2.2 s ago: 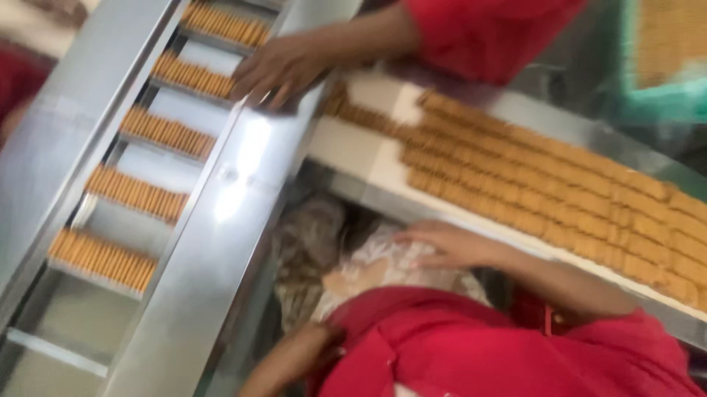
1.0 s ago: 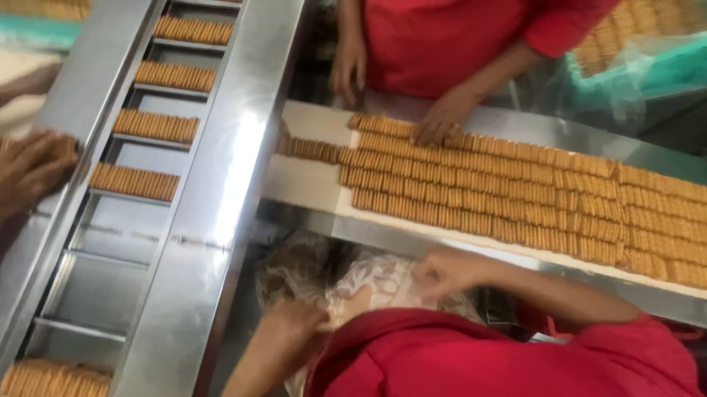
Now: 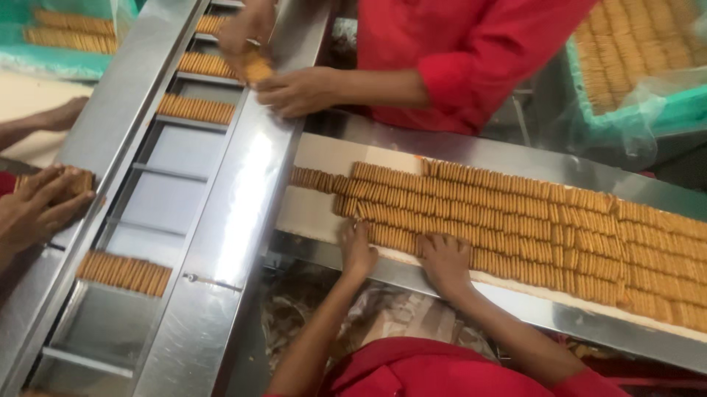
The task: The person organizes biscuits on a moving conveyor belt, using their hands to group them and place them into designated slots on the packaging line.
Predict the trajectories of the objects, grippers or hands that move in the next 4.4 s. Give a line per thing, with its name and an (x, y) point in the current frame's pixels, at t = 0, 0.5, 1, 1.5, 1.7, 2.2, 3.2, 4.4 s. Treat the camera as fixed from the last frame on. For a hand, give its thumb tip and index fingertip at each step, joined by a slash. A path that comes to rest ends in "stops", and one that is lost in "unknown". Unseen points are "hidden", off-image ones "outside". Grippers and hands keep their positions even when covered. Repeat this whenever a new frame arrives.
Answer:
stack of golden biscuits: (394, 237) (385, 223) (134, 202) (126, 209) hidden hidden hidden hidden
stack of golden biscuits: hidden hidden hidden hidden (302, 216) (300, 236) (100, 220) hidden
left hand: (370, 249)/(363, 225) (372, 212)/(372, 207) (112, 198)/(107, 194) (135, 189)/(127, 181) (274, 210)/(275, 203) (287, 239)/(286, 221) (94, 219)/(77, 203) (326, 242)/(326, 229)
right hand: (421, 260)/(423, 237) (387, 241)/(386, 214) (151, 224)/(144, 188) (206, 271)/(197, 228) (332, 271)/(338, 219) (336, 242)/(330, 226) (150, 222)/(146, 210) (347, 284)/(348, 256)

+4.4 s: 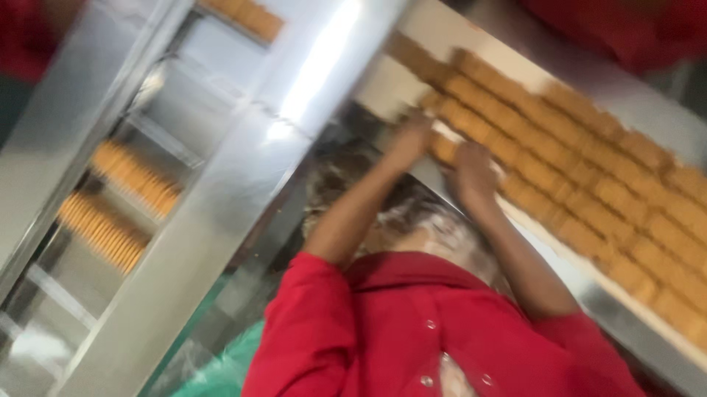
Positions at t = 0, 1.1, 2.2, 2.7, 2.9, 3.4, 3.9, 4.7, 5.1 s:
stack of golden biscuits: hidden hidden (415, 110) (186, 27) hidden hidden hidden hidden hidden
stack of golden biscuits: hidden hidden hidden hidden hidden (489, 147) (453, 164) (132, 78) hidden
left hand: (429, 127)/(435, 113) (330, 82)/(332, 23) (397, 106)/(399, 86) (158, 17)/(143, 8) unknown
right hand: (443, 175)/(458, 148) (323, 94)/(338, 54) (409, 116)/(421, 87) (202, 44)/outside outside (500, 201)/(534, 163) (463, 195)/(477, 162) (166, 111)/(163, 58) (380, 180)/(405, 135)

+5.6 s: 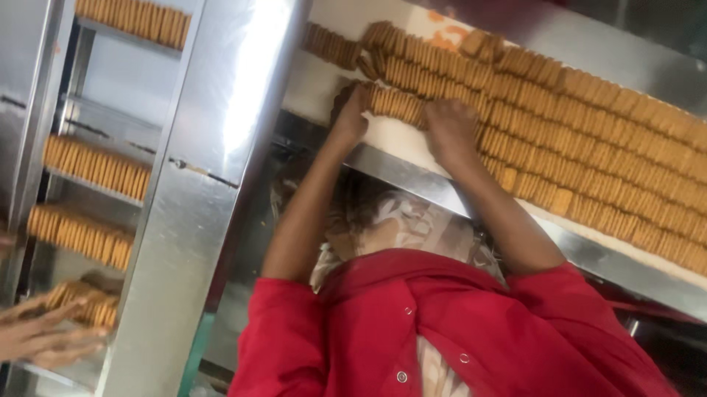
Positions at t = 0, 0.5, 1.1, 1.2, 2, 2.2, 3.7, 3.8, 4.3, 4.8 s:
stack of golden biscuits: (398, 106) (401, 110) (342, 105) (344, 99) (124, 115) (135, 109) hidden hidden hidden hidden
stack of golden biscuits: hidden hidden hidden hidden hidden hidden (424, 174) (412, 179) (405, 150) (111, 194)
left hand: (354, 118)/(362, 94) (368, 87)/(369, 86) (334, 102)/(334, 90) (339, 105)/(341, 87) (123, 125)/(114, 97) (120, 124)/(121, 98) (389, 179)/(394, 157) (386, 183)/(388, 156) (386, 154)/(383, 138) (87, 182)/(78, 181)
right hand: (426, 133)/(426, 116) (426, 137)/(429, 108) (364, 122)/(355, 90) (361, 118)/(356, 85) (179, 165)/(165, 114) (256, 229)/(241, 179) (453, 199)/(451, 175) (444, 204)/(441, 173) (401, 173)/(408, 146) (141, 229)/(121, 186)

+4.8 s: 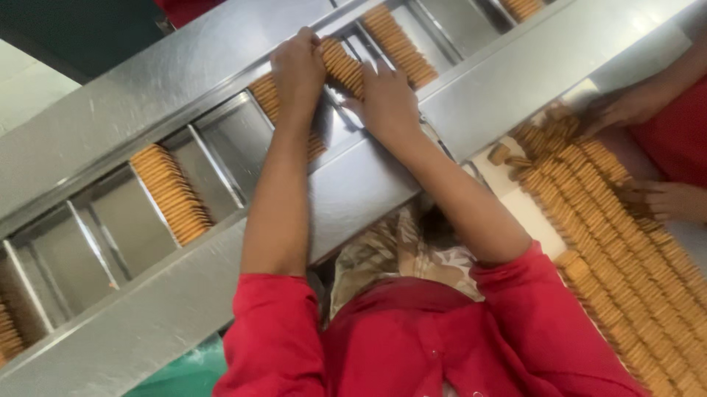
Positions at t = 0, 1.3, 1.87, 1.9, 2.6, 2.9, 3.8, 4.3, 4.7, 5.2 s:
stack of golden biscuits: hidden (522, 184) (496, 169) (491, 168) (488, 77) (373, 50) hidden hidden hidden hidden
left hand: (326, 48)/(320, 43) (474, 168)/(488, 140) (467, 172)/(479, 143) (467, 173)/(479, 144) (460, 90)/(469, 59) (384, 36)/(375, 24) (488, 195)/(495, 180) (483, 198)/(494, 184) (463, 178)/(472, 169) (481, 198)/(503, 180)
right hand: (349, 109)/(370, 67) (531, 227)/(558, 206) (505, 204)/(523, 179) (502, 198)/(519, 174) (499, 105)/(514, 73) (377, 73)/(389, 37) (534, 242)/(589, 220) (489, 204)/(499, 192) (485, 199)/(492, 194) (529, 245)/(551, 219)

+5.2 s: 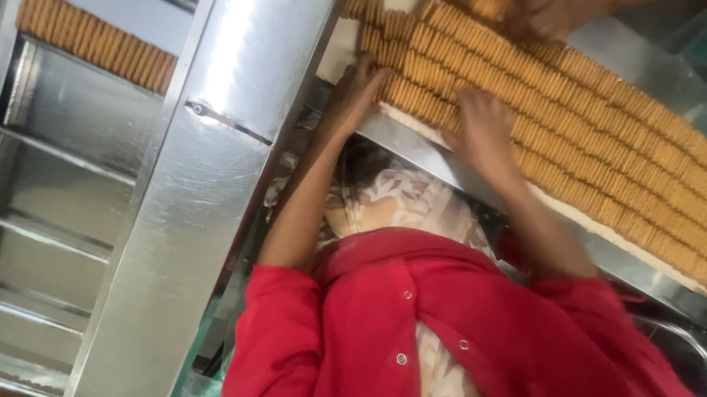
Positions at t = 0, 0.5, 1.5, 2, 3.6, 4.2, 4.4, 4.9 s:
stack of golden biscuits: (420, 104) (375, 95) (141, 26) hidden hidden hidden hidden hidden
stack of golden biscuits: hidden hidden hidden (444, 133) outside hidden hidden hidden
stack of golden biscuits: hidden hidden hidden hidden hidden (358, 81) (320, 85) (339, 61)
left hand: (376, 104)/(385, 74) (349, 100)/(352, 78) (129, 27)/outside (375, 116)/(377, 103) outside (330, 91)/(331, 54) (306, 94)/(306, 67) (306, 53)/(309, 29)
right hand: (435, 135)/(445, 96) (395, 128)/(403, 88) (193, 58)/(181, 34) (441, 169)/(472, 127) (285, 148)/(288, 91) (383, 108)/(388, 81) (349, 108)/(350, 70) (335, 95)/(340, 46)

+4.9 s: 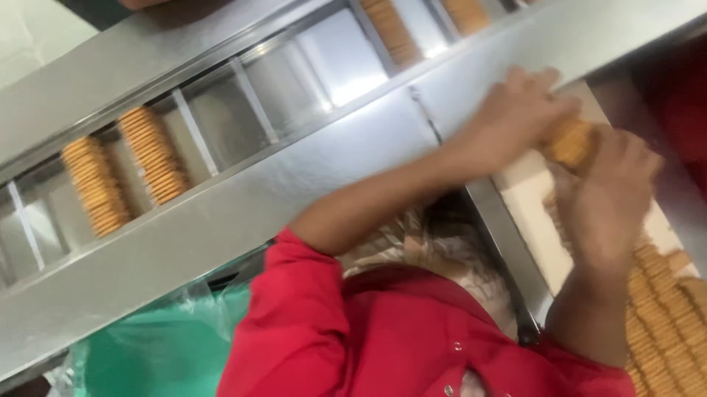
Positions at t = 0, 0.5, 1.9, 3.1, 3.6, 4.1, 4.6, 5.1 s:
stack of golden biscuits: (570, 143) (322, 31) hidden hidden hidden hidden hidden hidden
stack of golden biscuits: hidden hidden hidden hidden (550, 294) (539, 282) (522, 265) (532, 267)
left hand: (542, 123)/(556, 109) (309, 45)/(322, 1) (497, 198)/(512, 185) (482, 82)/(514, 33) (503, 248)/(514, 244) (510, 259)/(533, 244) (513, 265)/(541, 246) (531, 262)/(546, 252)
right hand: (546, 165)/(588, 135) (329, 74)/(343, 39) (516, 225)/(545, 203) (472, 115)/(504, 90) (551, 329)/(589, 314) (542, 319)/(567, 305) (507, 284)/(540, 263) (523, 276)/(539, 269)

